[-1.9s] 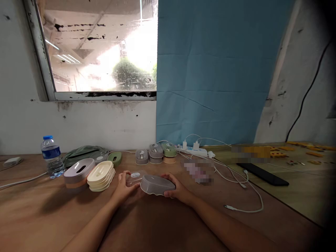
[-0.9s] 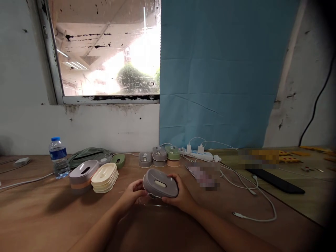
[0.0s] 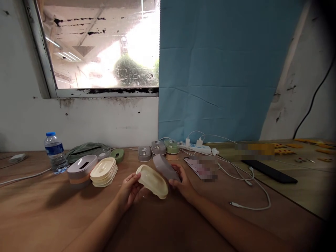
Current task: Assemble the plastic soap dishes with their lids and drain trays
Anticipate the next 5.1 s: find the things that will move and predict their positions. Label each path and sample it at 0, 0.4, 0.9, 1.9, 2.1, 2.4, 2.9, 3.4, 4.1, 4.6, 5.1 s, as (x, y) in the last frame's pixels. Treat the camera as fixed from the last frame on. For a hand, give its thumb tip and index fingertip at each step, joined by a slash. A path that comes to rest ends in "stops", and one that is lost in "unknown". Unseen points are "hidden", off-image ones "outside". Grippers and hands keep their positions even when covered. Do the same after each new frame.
gray slotted soap dish: (166, 169) (173, 166) (172, 167) (167, 170) stops
cream plastic drain tray: (152, 181) (143, 168) (135, 159) (103, 158) (104, 157) (104, 157) (103, 161) stops
left hand: (141, 174)/(143, 173) (132, 172)/(130, 171) (133, 170)/(127, 172) (101, 165)/(92, 167) (101, 163)/(96, 161) (102, 162)/(98, 161) (102, 163)/(98, 164) (103, 168)/(99, 169) (106, 170)/(105, 167) (109, 171)/(106, 167) (109, 171)/(106, 167)
right hand: (170, 180)/(173, 166) (179, 167)/(173, 168) (176, 168)/(171, 168) (171, 173)/(173, 168) stops

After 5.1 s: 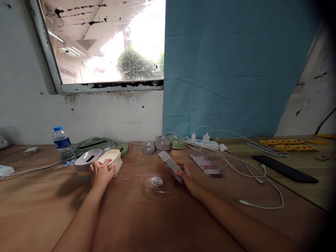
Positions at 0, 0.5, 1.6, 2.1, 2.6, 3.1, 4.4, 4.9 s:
clear plastic soap dish lid: (156, 186) (156, 186) (147, 151) (106, 145) stops
gray slotted soap dish: (171, 166) (171, 166) (178, 161) (176, 159) (174, 157) (149, 147) hidden (120, 144)
left hand: (114, 165)/(111, 160) (122, 164)/(114, 155) (143, 144)/(141, 147) (108, 136)/(106, 135) (137, 131)/(135, 130) (151, 155)/(152, 145) unknown
right hand: (175, 169)/(176, 164) (175, 169)/(176, 164) (181, 164)/(178, 164) (181, 165)/(177, 163) (179, 166)/(177, 161) (182, 163)/(179, 162) (180, 165)/(177, 166) (180, 165)/(177, 166)

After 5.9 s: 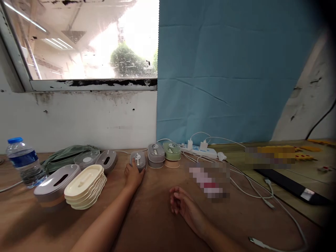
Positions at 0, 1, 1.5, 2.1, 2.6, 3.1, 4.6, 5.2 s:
clear plastic soap dish lid: (138, 156) (150, 237) (143, 218) (151, 206) (160, 190) (133, 180) (127, 167) (120, 173)
gray slotted soap dish: (138, 162) (153, 230) (151, 225) stops
left hand: (143, 168)/(133, 159) outside/(137, 206) (131, 240)/(130, 199) (129, 221)/(143, 212) (141, 194)/(150, 189) (129, 185)/(132, 182) (131, 172)/(131, 164) outside/(138, 197)
right hand: (174, 194)/(172, 193) outside/(158, 199) (167, 217)/(158, 200) (166, 201)/(166, 192) (173, 179)/(168, 191) unknown

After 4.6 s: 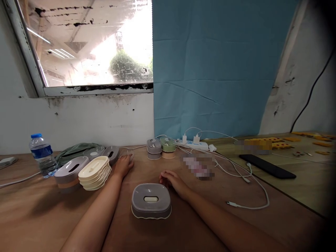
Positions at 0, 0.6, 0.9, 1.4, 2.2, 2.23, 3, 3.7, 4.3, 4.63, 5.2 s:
gray slotted soap dish: (151, 200) (152, 198) (152, 195) (153, 193) (166, 165) stops
cream plastic drain tray: (151, 216) (152, 215) (152, 210) (153, 207) (147, 188) (146, 185) (129, 174) (130, 177) (129, 175) (119, 173) (119, 173)
left hand: (133, 162)/(133, 155) (138, 222)/(139, 174) (138, 215)/(138, 174) (136, 211)/(138, 175) (137, 203)/(135, 173) (137, 201)/(134, 172) (131, 185)/(120, 171) (127, 189)/(129, 184) (125, 188)/(131, 179) (120, 184)/(126, 177) (116, 185)/(123, 178)
right hand: (161, 172)/(161, 178) (165, 220)/(152, 182) (161, 215)/(153, 176) (161, 208)/(153, 177) (175, 163)/(163, 165) stops

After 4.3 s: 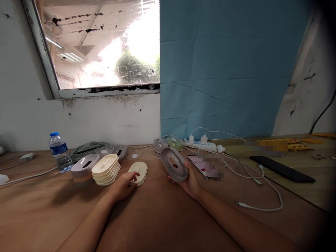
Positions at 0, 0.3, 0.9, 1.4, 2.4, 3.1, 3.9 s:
gray slotted soap dish: (174, 165) (174, 165) (173, 166) (170, 168) (165, 186) (142, 146) (150, 148)
cream plastic drain tray: (138, 173) (128, 171) stops
left hand: (135, 185)/(140, 177) (130, 181)/(135, 175) (126, 182)/(132, 176) (136, 180)/(141, 171) (156, 205)/(157, 190) (142, 156)/(139, 150) (149, 153)/(144, 149)
right hand: (184, 162)/(173, 165) (183, 162)/(173, 165) (183, 162)/(172, 166) (178, 166)/(169, 167) (176, 189)/(168, 169) (172, 171)/(170, 169) (171, 173)/(169, 172)

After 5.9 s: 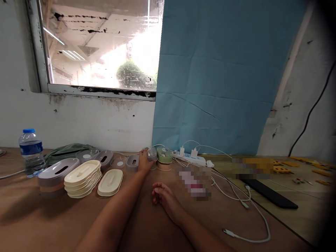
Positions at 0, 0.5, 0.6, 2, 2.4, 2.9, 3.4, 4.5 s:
clear plastic soap dish lid: (151, 151) (142, 184) (140, 199) (143, 199) (147, 190) (122, 147) (123, 155) (122, 160)
gray soap dish with cream tray: (151, 156) (142, 191) (140, 205) (139, 230) stops
left hand: (154, 161)/(149, 149) (135, 209)/(130, 176) (127, 229)/(129, 185) (120, 218)/(133, 219) (132, 198)/(132, 214) (124, 154)/(126, 145) (123, 160)/(124, 153) (121, 166)/(124, 157)
right hand: (155, 190)/(154, 187) (164, 182)/(164, 178) (165, 183)/(163, 176) (156, 201)/(153, 189) (163, 182)/(148, 189) (170, 175)/(155, 187) (168, 176)/(157, 187) (166, 177)/(157, 187)

